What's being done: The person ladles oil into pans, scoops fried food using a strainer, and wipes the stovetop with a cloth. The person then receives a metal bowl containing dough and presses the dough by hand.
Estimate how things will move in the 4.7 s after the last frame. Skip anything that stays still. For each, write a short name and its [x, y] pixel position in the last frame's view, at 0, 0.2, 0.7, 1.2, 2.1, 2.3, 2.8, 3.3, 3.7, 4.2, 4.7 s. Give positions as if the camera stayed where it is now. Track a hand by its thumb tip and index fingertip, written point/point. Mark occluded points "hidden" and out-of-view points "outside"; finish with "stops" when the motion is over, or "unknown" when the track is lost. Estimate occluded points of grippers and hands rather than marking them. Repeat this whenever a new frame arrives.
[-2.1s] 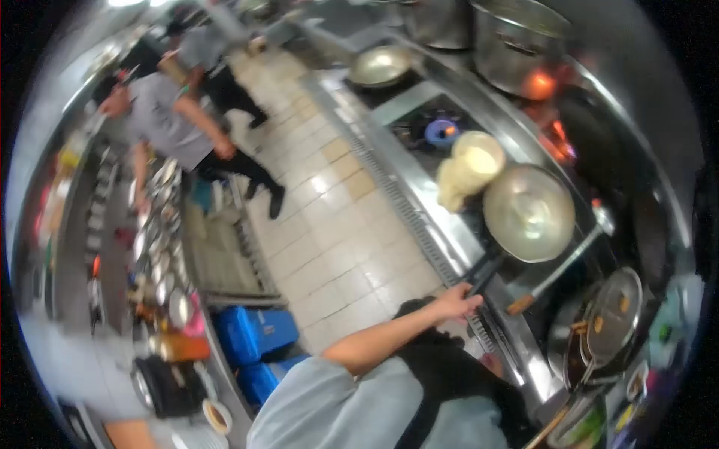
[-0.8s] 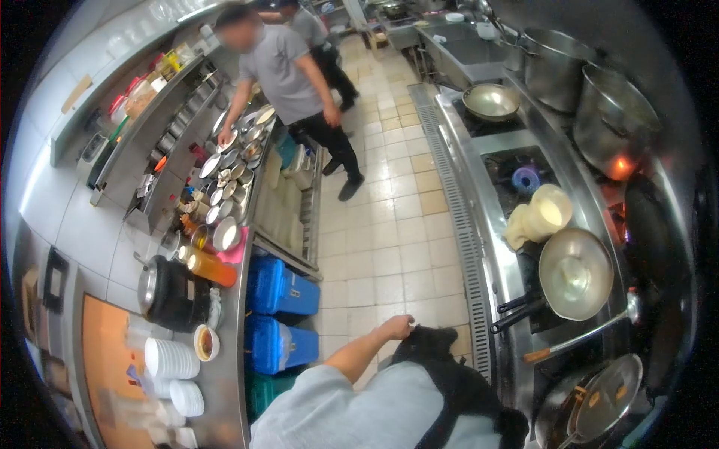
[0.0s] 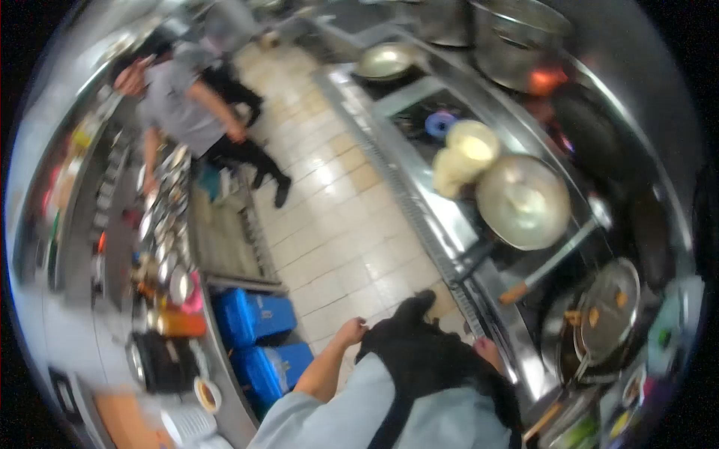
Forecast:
left hand: [367, 328]/[364, 323] [369, 328]/[367, 322] [389, 311]/[392, 307] [403, 308]/[401, 308] [365, 312]/[365, 305] [364, 311]/[367, 303] [375, 312]/[376, 305] [374, 312]/[376, 304] [371, 310]/[374, 302] [380, 340]/[379, 330] [348, 331]/[349, 327]
right hand: [476, 344]/[476, 344] [480, 347]/[478, 347] [475, 380]/[474, 381] [474, 384]/[472, 385] [509, 366]/[507, 365] [512, 370]/[508, 370] [511, 362]/[507, 363] [508, 360]/[503, 361] [507, 370]/[503, 372] [472, 387]/[470, 392] [478, 360]/[476, 361]

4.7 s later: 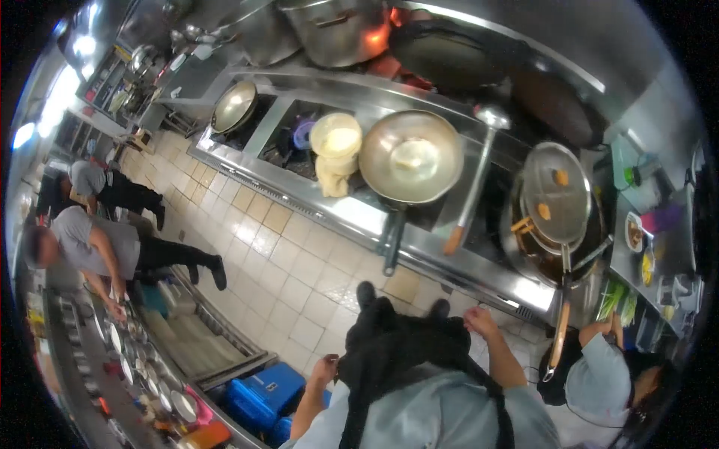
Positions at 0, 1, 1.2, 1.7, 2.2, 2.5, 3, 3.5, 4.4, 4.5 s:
steel wok pan with black handle: [385, 234] [385, 234] [391, 230] [400, 234] [406, 235] [405, 238] hidden hidden hidden hidden
left hand: [337, 360]/[336, 357] [342, 247]/[345, 241] [385, 241]/[392, 237] [346, 267]/[349, 262] [316, 302]/[317, 301] [322, 294]/[319, 291] [300, 298]/[303, 297] [297, 263]/[296, 263] [318, 150]/[314, 136] [318, 144]/[312, 135]
right hand: [465, 314]/[465, 315] [393, 244]/[392, 241] [400, 246]/[400, 241] [419, 239]/[413, 243] [426, 233]/[411, 240] [410, 224]/[398, 229] [406, 239]/[406, 236] [408, 227]/[411, 230] [438, 282]/[432, 282] [438, 286]/[431, 285]

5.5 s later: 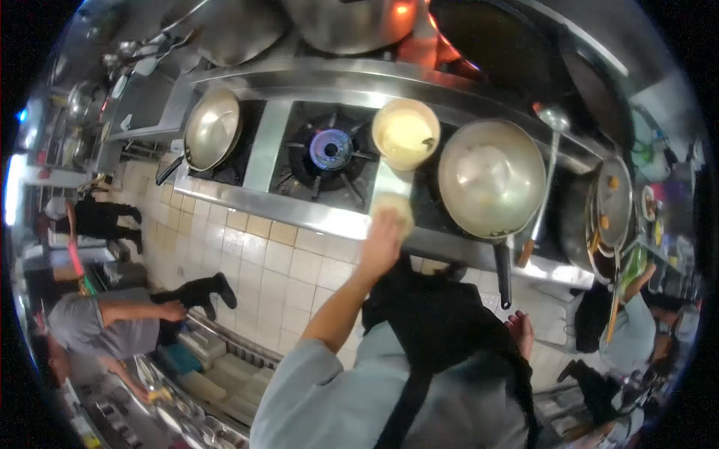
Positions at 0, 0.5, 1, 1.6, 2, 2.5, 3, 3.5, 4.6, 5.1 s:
pale yellow cloth: [392, 212] [292, 209] [448, 250] [394, 218] [436, 251] [421, 234] [412, 230] stops
left hand: [401, 237]/[403, 220] [307, 224]/[304, 212] [443, 260]/[448, 247] [413, 242]/[408, 219] [438, 268]/[446, 259] [431, 265]/[434, 244] [409, 262]/[415, 240] [385, 298]/[366, 278] [392, 318]/[382, 309] [405, 310]/[394, 301]
right hand: [529, 316]/[518, 313] [525, 308]/[515, 306] [513, 298]/[516, 285] [501, 301]/[502, 290] [513, 306]/[508, 298] [512, 305]/[505, 298] [521, 302]/[512, 300] [539, 302]/[532, 301] [511, 310]/[508, 313] [508, 314]/[506, 314]

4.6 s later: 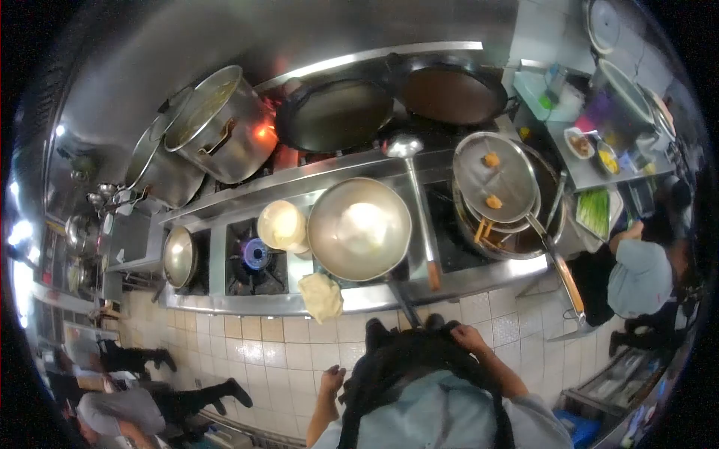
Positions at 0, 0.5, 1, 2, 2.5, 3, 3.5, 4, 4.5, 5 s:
left hand: [344, 371]/[338, 366] [343, 360]/[336, 356] [343, 357]/[338, 351] [343, 356]/[338, 352] [348, 358]/[344, 355] [345, 361]/[341, 358] [344, 362]/[341, 358] [344, 360]/[340, 356] [331, 376]/[327, 372] [330, 407]/[323, 396]
right hand: [453, 331]/[455, 334] [454, 335]/[457, 336] [457, 337]/[459, 338] [455, 337]/[458, 338] [460, 334]/[463, 335] [456, 337]/[459, 338] [459, 337]/[461, 337] [457, 339]/[459, 339] [501, 297]/[510, 290] [497, 291]/[499, 283]

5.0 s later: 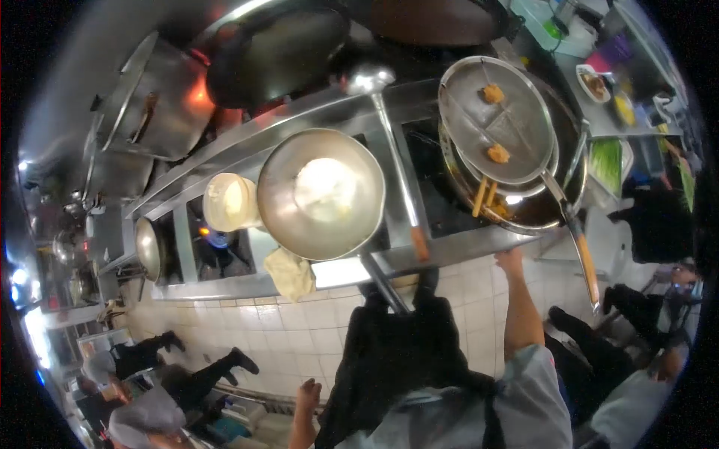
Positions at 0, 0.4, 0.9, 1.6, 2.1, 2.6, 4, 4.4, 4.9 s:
left hand: [322, 387]/[314, 375] [318, 382]/[312, 377] [317, 387]/[310, 382] [320, 384]/[310, 377] [322, 352]/[313, 344] [332, 341]/[326, 335] [308, 330]/[313, 337] [321, 339]/[319, 334] [317, 348]/[317, 345]
right hand: [498, 252]/[500, 243] [497, 250]/[497, 247] [500, 245]/[500, 239] [498, 249]/[501, 243] [460, 317]/[472, 304] [452, 311]/[464, 298] [435, 311]/[444, 304] [450, 312]/[454, 300] [424, 247]/[444, 218]

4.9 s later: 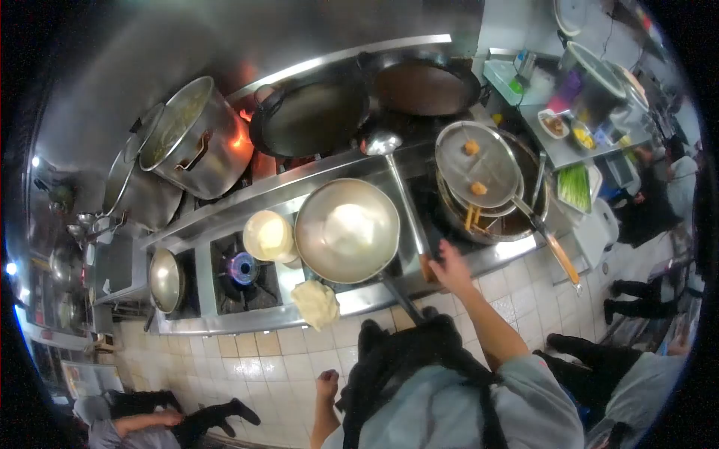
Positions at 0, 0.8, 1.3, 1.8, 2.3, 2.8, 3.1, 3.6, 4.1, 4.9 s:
long steel ladle with wooden handle: [406, 204] [408, 196] [409, 226] [408, 224] [365, 162] [342, 154] [340, 151] [361, 118] [438, 95] [407, 107]
left hand: [338, 374]/[337, 373] [320, 385]/[320, 385] [321, 385]/[323, 386] [311, 379]/[311, 380] [307, 384]/[307, 385] [323, 402]/[324, 403] [319, 399]/[320, 400] [315, 398]/[319, 398] [318, 402]/[318, 403] [316, 397]/[318, 397]
right hand: [432, 264]/[444, 241] [422, 247]/[427, 230] [414, 278]/[413, 270] [408, 293]/[409, 276] [365, 205]/[365, 196] [340, 184]/[343, 184] [332, 167]/[332, 171] [362, 123]/[345, 132] [433, 104]/[433, 108] [410, 130]/[406, 124]

